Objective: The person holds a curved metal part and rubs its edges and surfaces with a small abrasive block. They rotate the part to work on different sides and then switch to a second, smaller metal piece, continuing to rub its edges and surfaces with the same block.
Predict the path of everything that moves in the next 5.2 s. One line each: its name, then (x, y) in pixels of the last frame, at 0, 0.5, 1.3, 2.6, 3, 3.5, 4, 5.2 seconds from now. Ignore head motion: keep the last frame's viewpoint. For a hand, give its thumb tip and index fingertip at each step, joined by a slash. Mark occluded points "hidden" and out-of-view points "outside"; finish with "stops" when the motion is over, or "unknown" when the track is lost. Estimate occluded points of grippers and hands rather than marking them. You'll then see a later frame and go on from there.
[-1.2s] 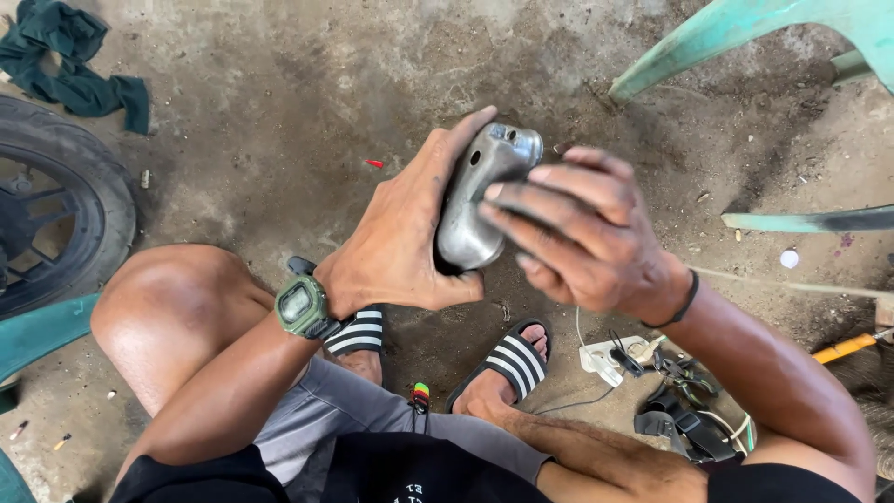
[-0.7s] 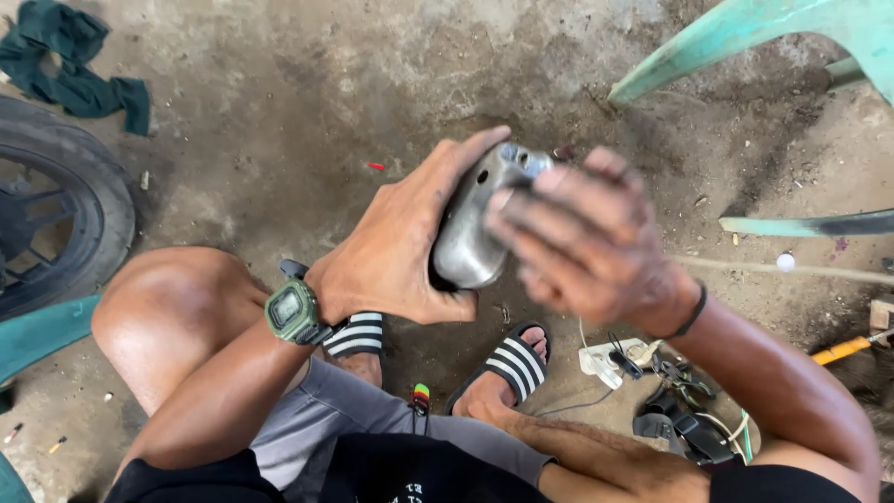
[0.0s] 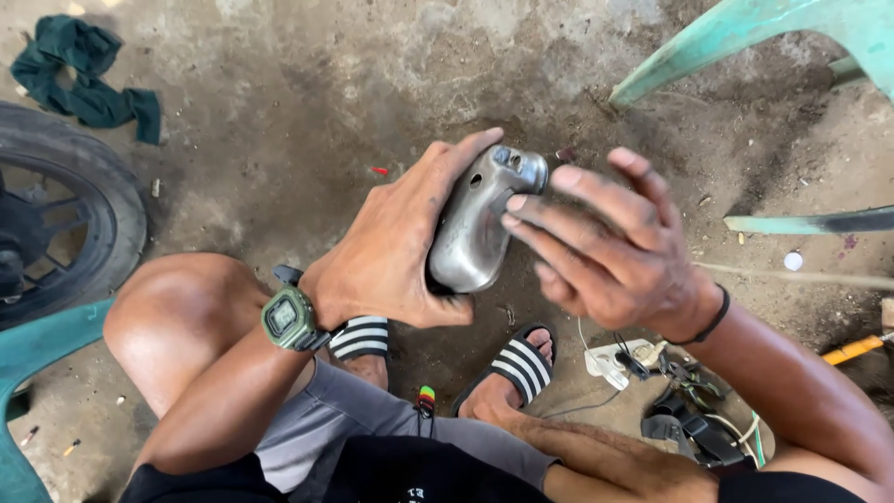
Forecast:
small dark gray abrasive block: hidden hidden (492, 240) (502, 227) (499, 244) (502, 219) (514, 206) (518, 214)
left hand: (467, 303)/(491, 133) (469, 313)/(498, 138) (473, 309)/(494, 129) (481, 302)/(504, 131) (486, 301)/(506, 134) (485, 302)/(494, 123) stops
right hand: (531, 279)/(513, 213) (513, 314)/(492, 254) (507, 305)/(480, 249) (549, 277)/(504, 242) (543, 282)/(500, 249) (528, 242)/(504, 221) (561, 234)/(515, 213) (556, 239)/(519, 218)

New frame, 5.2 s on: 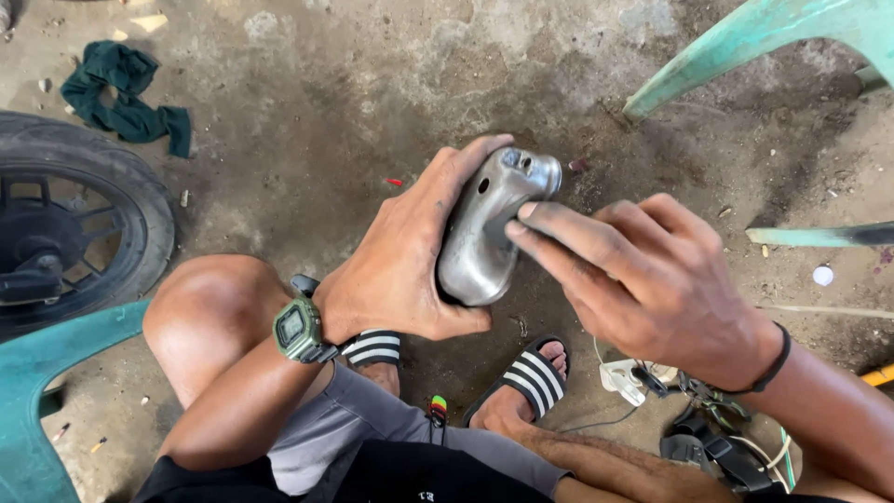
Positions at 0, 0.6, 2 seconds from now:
small dark gray abrasive block: (515, 221) (496, 248) (508, 230)
right hand: (554, 245)/(516, 225) (545, 290)/(503, 257) (568, 248)/(507, 239)

